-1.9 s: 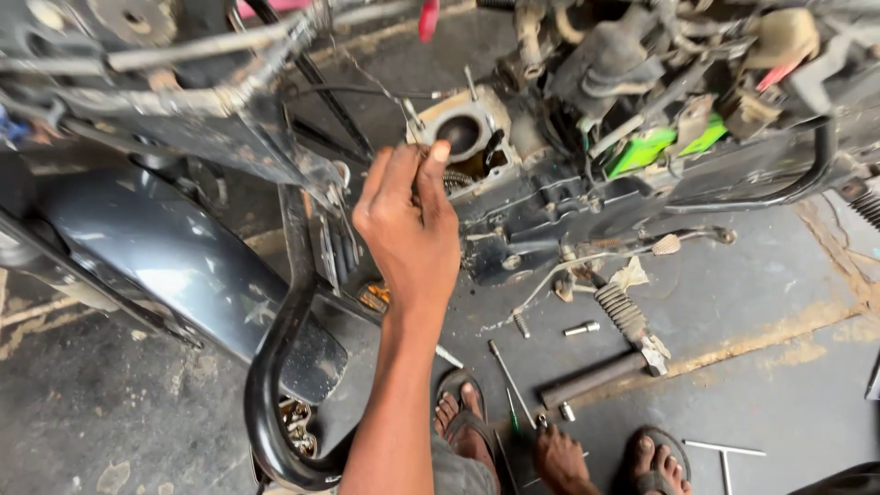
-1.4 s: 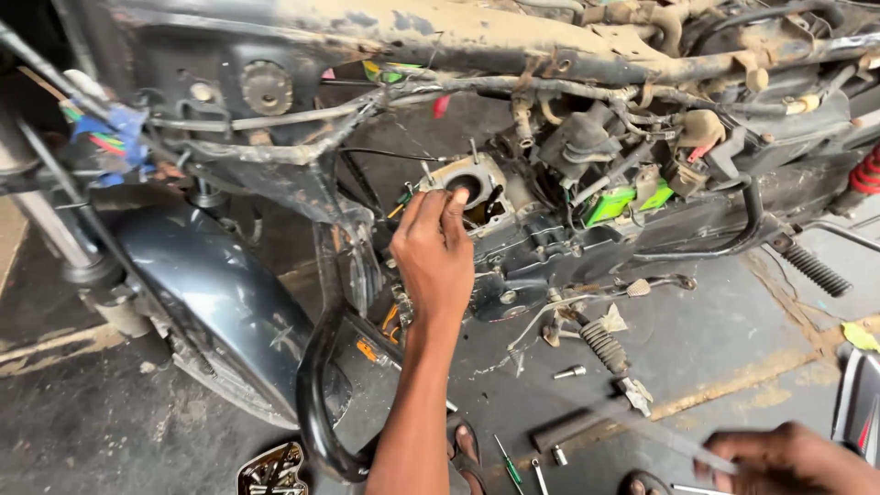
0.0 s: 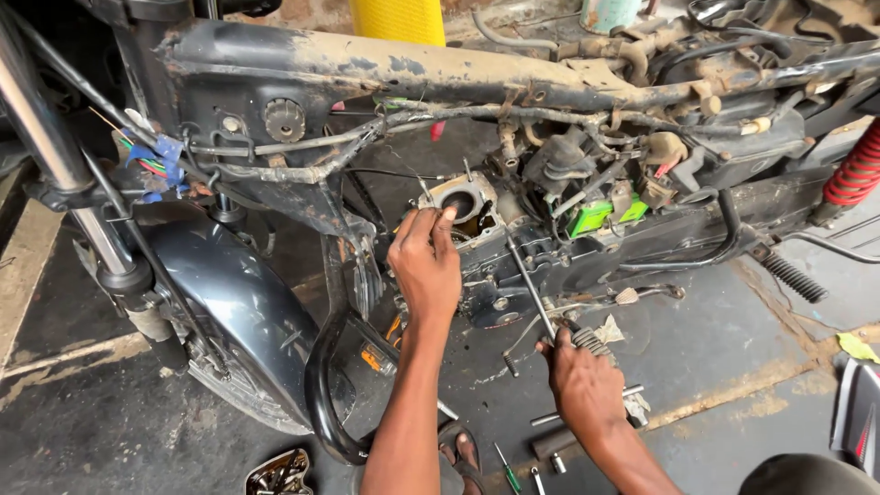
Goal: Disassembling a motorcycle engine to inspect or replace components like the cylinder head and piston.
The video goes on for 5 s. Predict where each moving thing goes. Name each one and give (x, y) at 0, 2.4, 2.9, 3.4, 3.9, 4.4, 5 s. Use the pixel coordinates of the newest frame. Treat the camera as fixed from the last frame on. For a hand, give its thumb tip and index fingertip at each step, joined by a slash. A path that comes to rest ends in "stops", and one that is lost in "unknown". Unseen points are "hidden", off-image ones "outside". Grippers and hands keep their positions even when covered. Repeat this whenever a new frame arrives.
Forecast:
timing chain: hidden (457, 230) (452, 231) (433, 273) (437, 264) (430, 259) (434, 243)
left hand: (449, 214)/(443, 219) (446, 206)/(441, 221) (421, 207)/(436, 225) (425, 268)/(428, 276) (424, 259)/(419, 247) (420, 273)/(421, 270) (417, 229)/(414, 205)
right hand: (548, 358)/(566, 335) (539, 345)/(541, 350) (505, 198)/(510, 201) (502, 199)/(502, 187) (501, 192)/(502, 185) (501, 194)/(500, 183) (500, 196)/(498, 191)

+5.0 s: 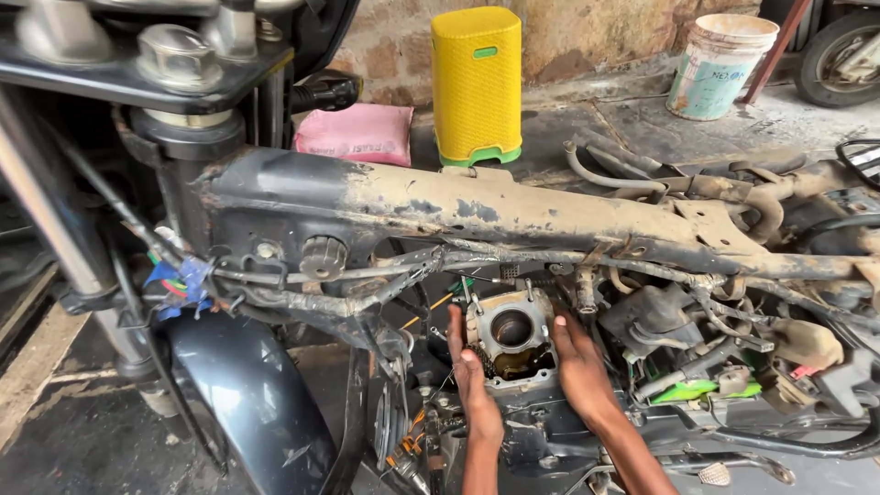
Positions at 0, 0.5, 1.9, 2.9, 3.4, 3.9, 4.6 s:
aluminium cylinder block: (512, 334) (518, 331) (532, 345) (521, 343) stops
timing chain: (475, 362) (483, 353) (518, 355) (490, 345) hidden hidden hidden
left hand: (458, 351)/(459, 311) (456, 344)/(474, 300) (508, 323)/(511, 334) (497, 320)/(496, 323) (501, 316)/(473, 291) (506, 317)/(461, 291) (506, 321)/(460, 297)
right hand: (560, 318)/(557, 303) (570, 313)/(562, 298) (556, 320)/(548, 291) (554, 312)/(537, 298) stops

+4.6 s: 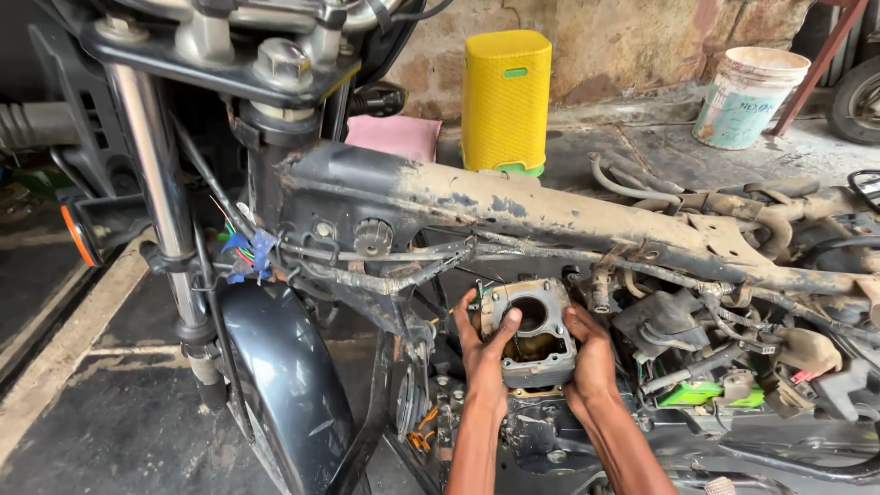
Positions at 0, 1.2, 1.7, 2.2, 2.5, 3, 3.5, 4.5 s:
aluminium cylinder block: (529, 331) (529, 328) (531, 332) (529, 327) (526, 319) (526, 312) (525, 311) (522, 302)
left hand: (518, 314)/(474, 290) (520, 314)/(474, 294) (520, 316)/(470, 294) (524, 310)/(473, 288) (522, 308)/(468, 284) (527, 305)/(517, 302) (524, 305)/(508, 313) (518, 300)/(505, 308)
right hand: (569, 311)/(552, 295) (571, 308)/(558, 293) (570, 311)/(557, 294) (569, 306)/(553, 291) (568, 299)/(553, 282) (571, 287)/(555, 276) (559, 290)/(555, 267) (544, 303)/(554, 317)

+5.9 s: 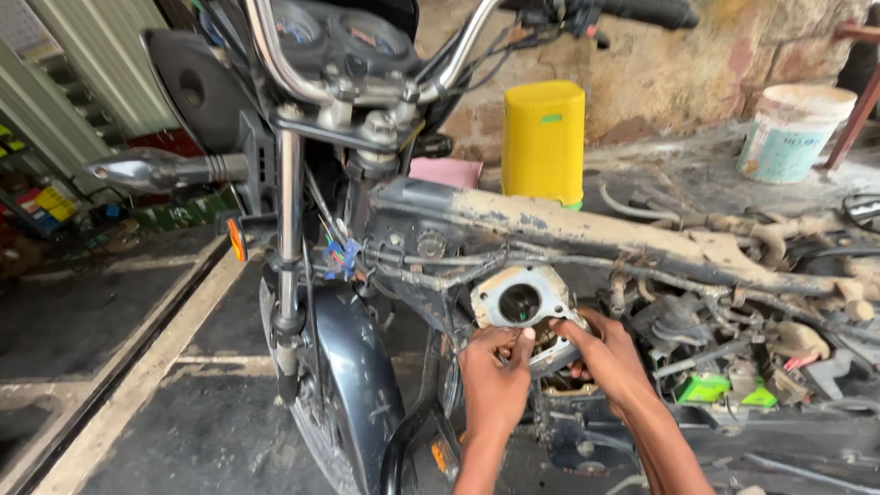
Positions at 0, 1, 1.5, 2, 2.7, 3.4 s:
aluminium cylinder block: (527, 316) (494, 348) (476, 353) (479, 354) (476, 352) (478, 346)
left hand: (532, 337)/(526, 338) (459, 342)/(429, 324) (466, 346)/(437, 334) (470, 351)/(429, 337) (487, 371)/(417, 327) (492, 379)/(421, 322)
right hand: (560, 322)/(562, 320) (530, 351)/(542, 327) (580, 322)/(546, 324) (517, 383)/(512, 377) (543, 376)/(529, 370) (545, 354)/(537, 351)

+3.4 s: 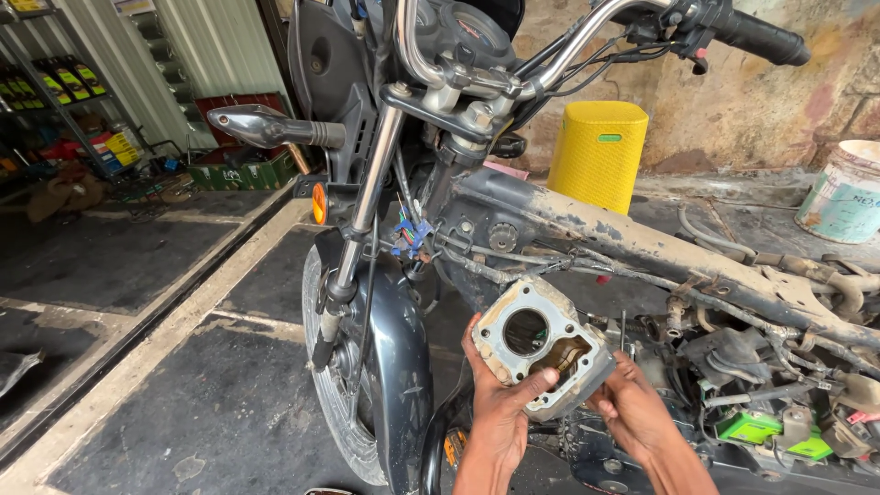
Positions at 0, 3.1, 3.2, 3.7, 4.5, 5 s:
aluminium cylinder block: (540, 345) outside outside hidden hidden hidden
left hand: (556, 378)/(481, 314) outside outside (576, 286)/(567, 277) (596, 302)/(593, 311) (638, 325)/(624, 313)

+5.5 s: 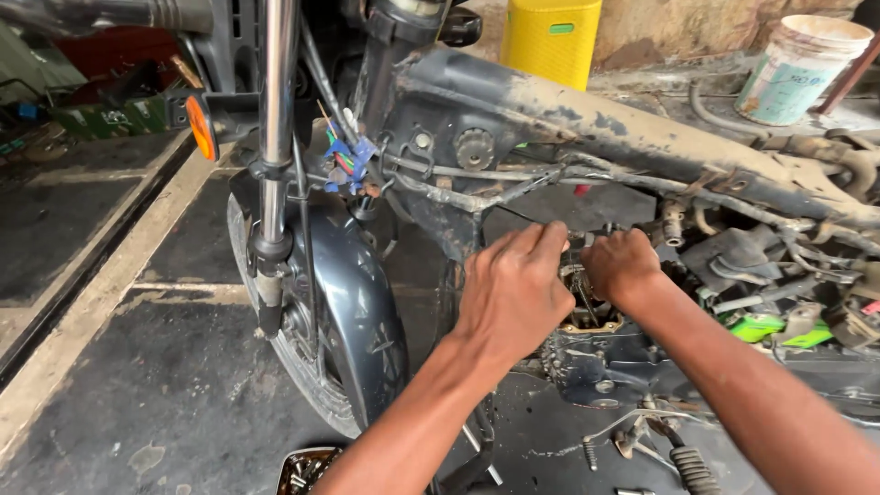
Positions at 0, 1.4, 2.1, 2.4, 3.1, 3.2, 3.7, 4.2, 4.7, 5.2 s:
left hand: (542, 267)/(556, 235) (535, 275)/(540, 239) (538, 266)/(537, 254) (563, 259)/(572, 221) (644, 210)/(644, 181) (650, 209)/(650, 176) (650, 218)/(648, 182) (643, 215)/(642, 174) (646, 216)/(642, 176) (637, 210)/(629, 159)
right hand: (601, 271)/(601, 264) (594, 296)/(579, 258) (592, 292)/(583, 264) (589, 285)/(588, 256) (626, 271)/(631, 258) (645, 268)/(650, 259) (594, 250)/(603, 251) (587, 253)/(593, 258) (591, 262)/(596, 268) (587, 267)/(589, 270)

